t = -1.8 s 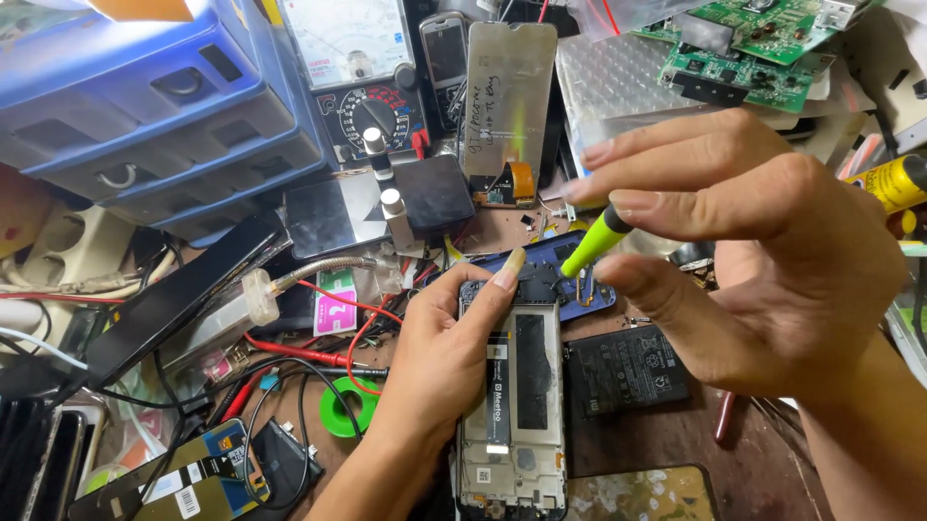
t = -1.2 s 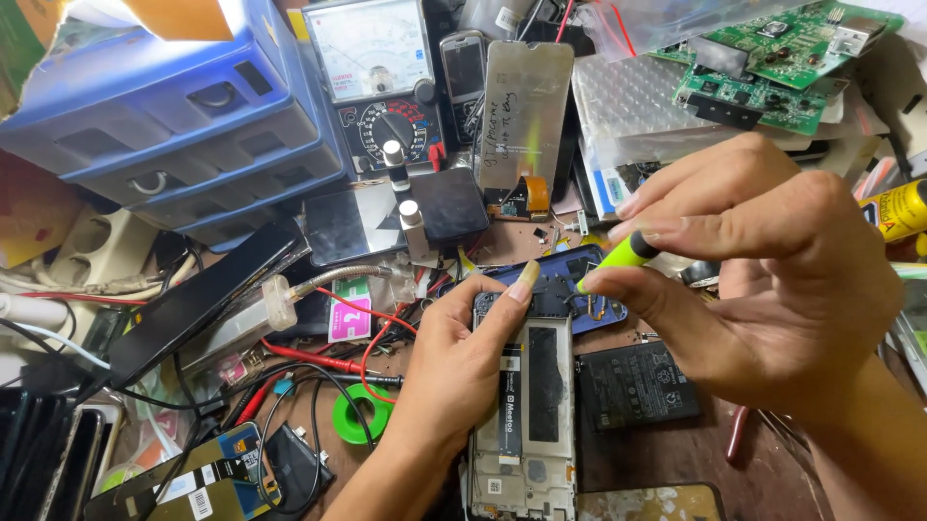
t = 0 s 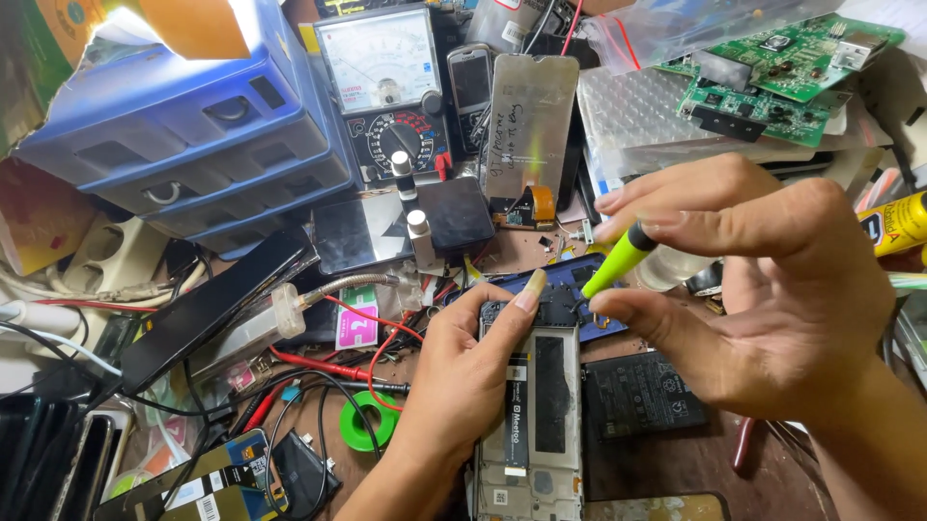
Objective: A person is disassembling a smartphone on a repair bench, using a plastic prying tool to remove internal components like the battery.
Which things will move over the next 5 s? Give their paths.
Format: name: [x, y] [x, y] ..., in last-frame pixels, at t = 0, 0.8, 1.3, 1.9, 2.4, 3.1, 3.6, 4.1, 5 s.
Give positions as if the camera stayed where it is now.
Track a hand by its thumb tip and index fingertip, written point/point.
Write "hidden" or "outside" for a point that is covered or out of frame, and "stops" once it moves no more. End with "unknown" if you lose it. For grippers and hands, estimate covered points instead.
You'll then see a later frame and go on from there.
opened smartphone frame: [530, 411] [488, 393] [489, 392] [492, 394] [504, 401] [515, 406] stops
lime green screwdriver: [613, 265] [608, 231] [575, 249] [578, 250] [662, 225] [668, 224] [653, 237] [646, 241] [667, 224]
left hand: [532, 291]/[529, 323] [498, 268]/[487, 310] [498, 263]/[492, 303] [502, 265]/[498, 310] [509, 278]/[506, 309] [512, 276]/[507, 316] [508, 277]/[501, 317] [509, 277]/[504, 315] [523, 280]/[522, 309]
right hand: [607, 324]/[688, 226] [589, 236]/[627, 188] [556, 265]/[581, 217] [561, 266]/[586, 218] [648, 240]/[732, 162] [672, 217]/[722, 160] [638, 227]/[692, 181] [638, 232]/[672, 189] [666, 217]/[721, 160]

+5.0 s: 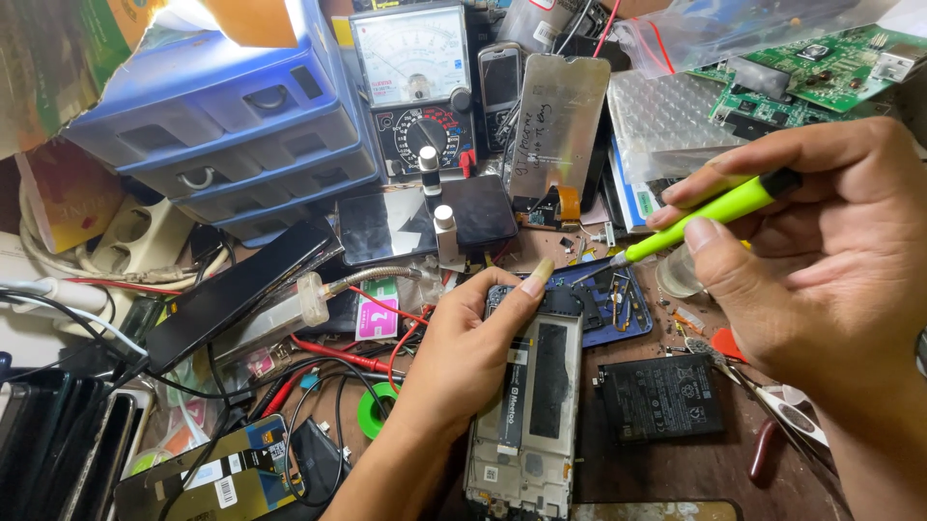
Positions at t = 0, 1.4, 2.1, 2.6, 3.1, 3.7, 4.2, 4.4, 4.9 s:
opened smartphone frame: [526, 399] [558, 409] [559, 412] [557, 411] [557, 413] [556, 413] [533, 396] [523, 392] [525, 390]
lime green screwdriver: [692, 224] [711, 226] [695, 230] [701, 228] [697, 228] [692, 231] [743, 217] [695, 236] [661, 252]
left hand: [541, 277]/[538, 306] [595, 324]/[593, 312] [601, 328]/[602, 296] [603, 329]/[602, 298] [601, 326]/[601, 295] [603, 328]/[605, 301] [546, 280]/[548, 307] [534, 271]/[541, 287] [534, 271]/[532, 295]
right hand: [691, 217]/[751, 162] [705, 230]/[765, 164] [672, 233]/[696, 186] [683, 232]/[707, 180] [679, 232]/[718, 172] [675, 233]/[701, 184] [740, 210]/[790, 153] [687, 247]/[746, 176] [641, 266]/[649, 216]

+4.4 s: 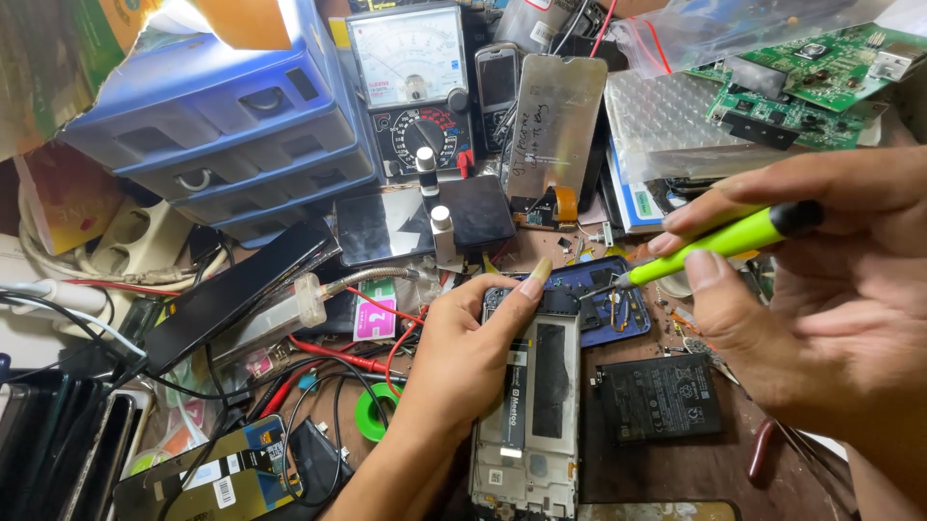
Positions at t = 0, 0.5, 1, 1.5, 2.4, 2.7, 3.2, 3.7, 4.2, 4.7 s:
lime green screwdriver: [704, 249] [669, 264] [664, 264] [658, 266] [629, 274] [625, 269] [644, 273] [644, 272] [632, 272] [643, 271]
right hand: [696, 259]/[757, 188] [648, 278]/[657, 226] [642, 265]/[681, 206] [637, 275]/[674, 207] [634, 287]/[684, 262] [639, 276]/[673, 256] [612, 301]/[697, 255] [623, 290]/[688, 266] [636, 277]/[691, 253] [636, 304]/[707, 250]

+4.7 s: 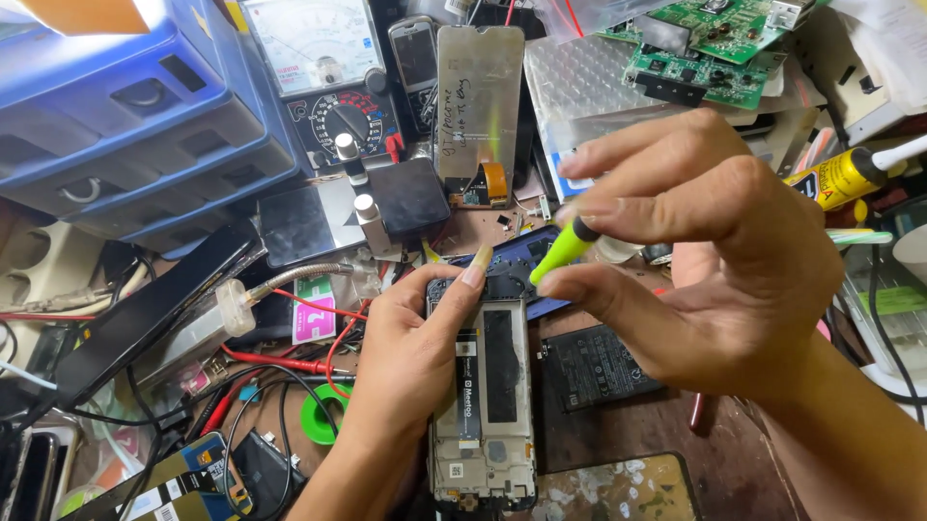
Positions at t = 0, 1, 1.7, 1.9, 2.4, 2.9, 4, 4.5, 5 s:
opened smartphone frame: [481, 392] [485, 394] [487, 395] [488, 398] [490, 397] [494, 401] [485, 397] [492, 409] [510, 319]
lime green screwdriver: [559, 253] [550, 256] [553, 264] [569, 260] [590, 204] [618, 285] [621, 320] [613, 327] [661, 274]
left hand: [480, 264]/[483, 288] [484, 264]/[488, 292] [488, 267]/[490, 297] [493, 268]/[496, 301] [493, 275]/[500, 297] [515, 282]/[514, 307] [519, 301]/[510, 334] [530, 319]/[484, 357] [365, 266]/[399, 215]
right hand: [557, 288]/[617, 226] [570, 258]/[616, 223] [556, 283]/[600, 242] [537, 293]/[622, 240] [563, 237]/[633, 131] [555, 309]/[543, 249] [567, 338]/[553, 284] [560, 345]/[553, 337] [611, 280]/[614, 265]

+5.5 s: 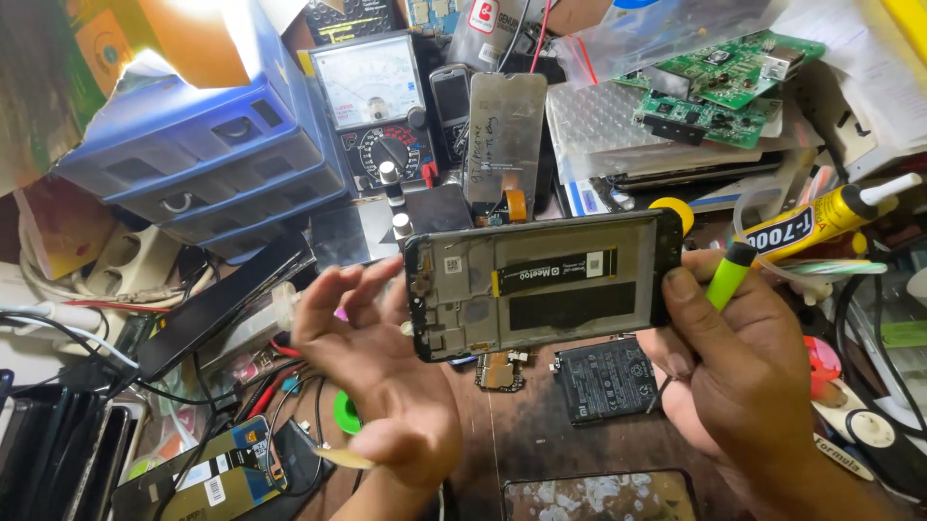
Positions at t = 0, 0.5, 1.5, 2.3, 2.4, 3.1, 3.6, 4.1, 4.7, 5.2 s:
opened smartphone frame: [543, 285] [454, 367] [406, 297] [385, 313] [382, 314] [386, 317] [389, 315] [429, 314] [449, 311] [449, 310]
lime green screwdriver: [714, 298] [621, 355] [668, 305] [584, 282] [575, 283] [573, 285] [584, 285] [667, 285] [658, 272] [648, 273]
left hand: [354, 451]/[341, 285] [580, 366]/[583, 332] [509, 295]/[530, 272] [486, 284]/[485, 263] [486, 285]/[485, 263] [492, 293]/[494, 271] [506, 296]/[503, 275] [524, 299]/[517, 279] [549, 312]/[536, 286] [545, 312]/[529, 280]
right hand: [680, 283]/[681, 271] [585, 357]/[586, 338] [628, 290]/[609, 293] [606, 281]/[597, 261] [589, 283]/[588, 264] [563, 289]/[572, 268] [588, 286]/[614, 259] [614, 281]/[668, 252] [643, 271]/[713, 236] [634, 274]/[699, 238]

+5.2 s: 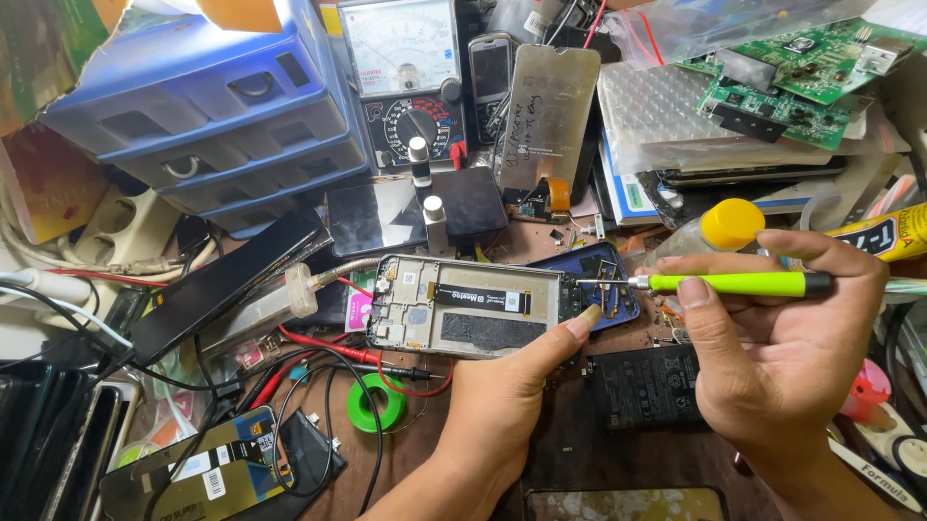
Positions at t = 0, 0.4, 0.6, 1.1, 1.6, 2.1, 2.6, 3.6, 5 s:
opened smartphone frame: [478, 308] [478, 309] [477, 309] [477, 309] [477, 315] [473, 315] [471, 314] [469, 316] [466, 336]
lime green screwdriver: [710, 284] [706, 284] [706, 284] [707, 284] [720, 311] [702, 329] [702, 321] stops
left hand: [589, 318]/[565, 281] [592, 319]/[567, 281] [590, 319]/[565, 278] [590, 317]/[567, 281] [583, 350]/[592, 312] [571, 348]/[587, 315] [570, 339]/[566, 313] [557, 356]/[581, 318] [559, 338]/[556, 302]
right hand: [693, 284]/[774, 250] [693, 284]/[769, 253] [691, 284]/[766, 253] [691, 284]/[766, 253] [688, 297]/[769, 292] [694, 322]/[727, 328] [724, 318]/[736, 330] [703, 312]/[722, 317] [695, 329]/[703, 299]

